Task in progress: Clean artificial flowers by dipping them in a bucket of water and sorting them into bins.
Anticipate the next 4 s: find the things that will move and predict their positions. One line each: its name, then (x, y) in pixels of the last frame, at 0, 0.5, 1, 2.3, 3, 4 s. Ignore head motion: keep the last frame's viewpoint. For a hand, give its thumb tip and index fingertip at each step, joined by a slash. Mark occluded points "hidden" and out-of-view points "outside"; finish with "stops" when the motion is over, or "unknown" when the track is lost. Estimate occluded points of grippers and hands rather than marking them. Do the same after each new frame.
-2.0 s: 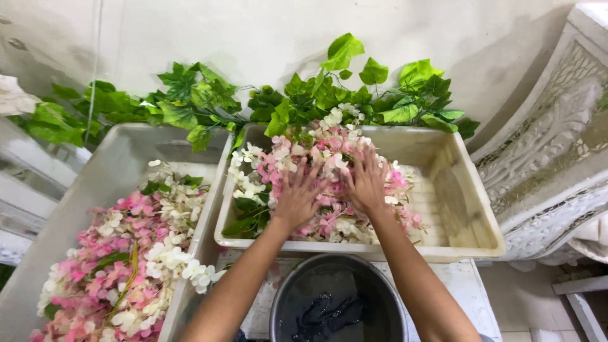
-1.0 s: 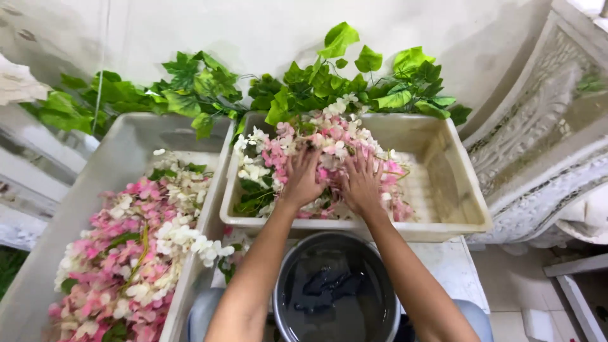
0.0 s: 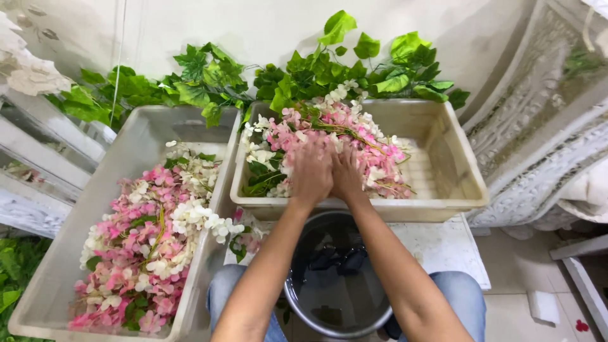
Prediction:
dark cloth: (337, 259) (337, 259) (337, 259) (340, 267) (325, 256) (339, 257)
left hand: (332, 160)/(329, 143) (311, 177)/(314, 155) (325, 182)/(326, 170) (342, 255)/(347, 251) (317, 240)/(315, 252) (328, 235)/(335, 243)
right hand: (328, 170)/(331, 150) (319, 183)/(330, 150) (336, 197)/(345, 168) (328, 286)/(336, 255) (326, 280)/(330, 272) (357, 248)/(350, 250)

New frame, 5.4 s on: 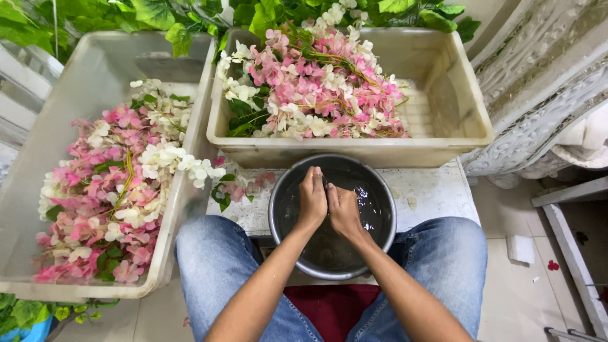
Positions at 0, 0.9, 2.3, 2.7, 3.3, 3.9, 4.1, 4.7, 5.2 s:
dark cloth: (325, 190) (321, 172) (343, 131) stops
pink and white flower garland: (145, 173) (145, 173) (145, 173) (145, 173) (145, 173) (108, 155) (101, 159) (93, 156) (50, 155)
left hand: (315, 170)/(324, 184) (323, 174)/(299, 164) (341, 212)/(342, 195) (289, 162)/(287, 136) (123, 161)/(107, 149) (75, 150)/(62, 142) (65, 145)/(54, 135) (38, 138)/(53, 131) (2, 131)/(24, 127)
right hand: (330, 186)/(332, 209) (332, 191)/(336, 178) (335, 201)/(329, 193) (282, 155)/(278, 141) (105, 156)/(100, 144) (85, 164)/(96, 154) (103, 174)/(91, 159) (80, 179)/(74, 182) (63, 143)/(50, 101)

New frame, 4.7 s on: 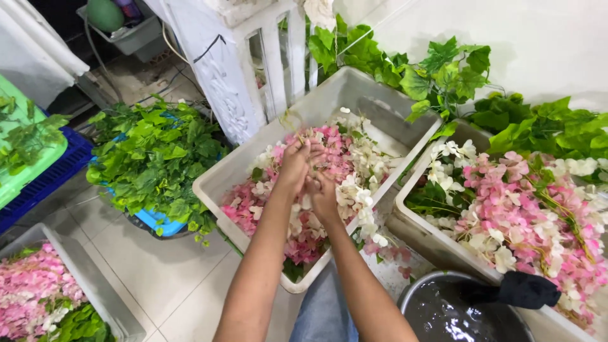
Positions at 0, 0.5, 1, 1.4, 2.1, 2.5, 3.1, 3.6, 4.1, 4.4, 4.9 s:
dark cloth: (521, 290) (521, 290) (521, 290) (521, 290) (521, 290) (521, 290) (521, 290) (521, 290) (538, 331) outside outside
pink and white flower garland: (328, 176) (331, 176) (329, 167) (340, 144) (385, 193) (499, 248) (547, 339) (503, 295) (489, 285) (501, 323) (508, 327)
left hand: (306, 140)/(314, 140) (311, 138)/(323, 142) (333, 129)/(337, 133) (324, 173)/(331, 166) (381, 175)/(393, 191) (411, 268)/(434, 293) outside (485, 333)/(479, 303) (463, 313)/(462, 293) outside/(494, 327) outside
right hand: (302, 180)/(298, 179) (337, 168)/(354, 140) (308, 191)/(311, 177) (339, 157)/(335, 151) (375, 217)/(374, 200) (473, 273)/(474, 255) outside outside outside outside outside

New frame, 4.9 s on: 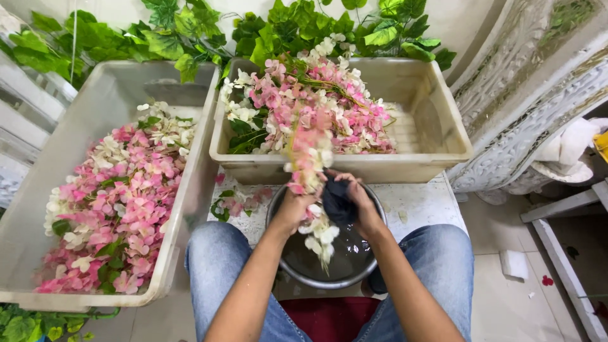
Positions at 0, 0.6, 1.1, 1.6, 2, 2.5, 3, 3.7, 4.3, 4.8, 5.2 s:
dark cloth: (339, 200) (349, 202) (337, 193) (314, 190) (337, 187) (331, 198) (353, 195) (326, 207) (327, 201) (317, 215) (317, 189)
pink and white flower garland: (310, 176) (305, 168) (309, 168) (298, 160) (297, 165) (290, 158) (271, 158) (280, 156) (310, 170) (295, 197) (322, 214)
left hand: (323, 202)/(322, 181) (306, 194)/(305, 183) (314, 192)/(313, 177) (309, 175)/(306, 162) (306, 179)/(298, 170) (309, 175)/(295, 159) (269, 156)/(283, 177) (284, 152)/(292, 178) (324, 195)/(313, 173) (297, 168)/(298, 173) (310, 176)/(324, 188)
right hand: (352, 179)/(332, 180) (355, 171)/(341, 194) (335, 176)/(331, 193) (321, 208)/(307, 178) (347, 207)/(332, 173) (345, 212)/(321, 192) (357, 205)/(358, 182) (329, 201)/(320, 192) (304, 215)/(311, 194) (305, 232)/(309, 219) (316, 198)/(303, 180)

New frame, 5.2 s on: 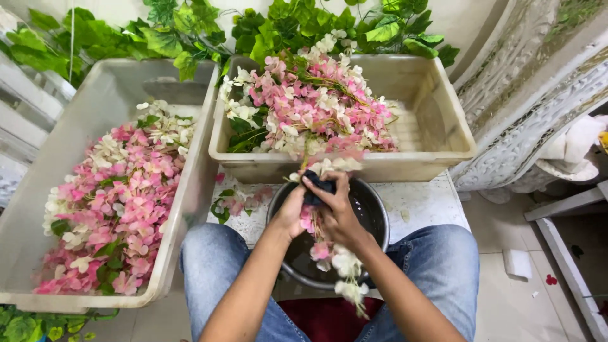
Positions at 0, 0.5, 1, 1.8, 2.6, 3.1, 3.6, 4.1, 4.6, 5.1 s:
dark cloth: (318, 188) (314, 229) (343, 173) (346, 177) (361, 174) (360, 176) (367, 170) (349, 189) (344, 213) (338, 217)
pink and white flower garland: (323, 214) (310, 198) (321, 214) (316, 213) (328, 217) (319, 207) (325, 194) (312, 198) (303, 188) (294, 173)
left hand: (311, 175)/(325, 187) (281, 160)/(318, 165) (324, 176)/(324, 196) (319, 188)/(311, 198) (322, 185)/(327, 188) (316, 177)/(318, 178) (329, 196)/(338, 199) (300, 162)/(298, 169) (292, 174)/(288, 166) (272, 156)/(280, 172)
right hand: (317, 198)/(304, 180) (330, 236)/(299, 231) (343, 174)/(329, 165) (336, 187)/(330, 174) (344, 170)/(390, 147) (348, 184)/(356, 169) (368, 175)/(369, 163) (349, 189)/(345, 175) (343, 220)/(331, 202) (337, 222)/(330, 207)

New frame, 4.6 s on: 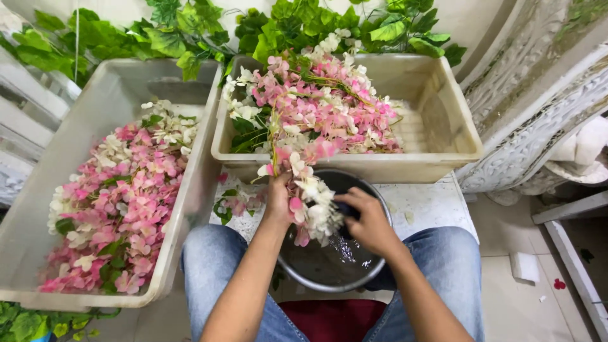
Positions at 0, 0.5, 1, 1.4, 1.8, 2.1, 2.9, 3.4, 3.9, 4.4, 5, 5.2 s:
dark cloth: (346, 213) (340, 218) (346, 204) (344, 213) (349, 208) (348, 211) (348, 211) (348, 211) (348, 211) (348, 211) (328, 213) (328, 197)
pink and white flower garland: (304, 188) (295, 173) (309, 174) (317, 158) (353, 157) (308, 118) (297, 67) (300, 97) stops
left hand: (293, 174)/(289, 166) (274, 156)/(282, 173) (295, 156)/(305, 170) (319, 180)/(315, 155) (345, 182)/(349, 177) (336, 118)/(356, 105) (306, 77)/(308, 60) (294, 112)/(298, 100) (293, 84)/(290, 55) (326, 202)/(333, 194) (319, 222)/(321, 195) (318, 203)/(323, 185)
right hand: (344, 220)/(332, 202) (338, 223)/(331, 207) (334, 210)/(331, 183) (333, 212)/(332, 199) (328, 209)/(337, 200) (360, 147)/(365, 129) (311, 63)/(313, 42) (315, 99)/(329, 81) (327, 131)/(323, 104) (335, 217)/(336, 195) (324, 200)/(329, 193) (333, 179)/(337, 185)

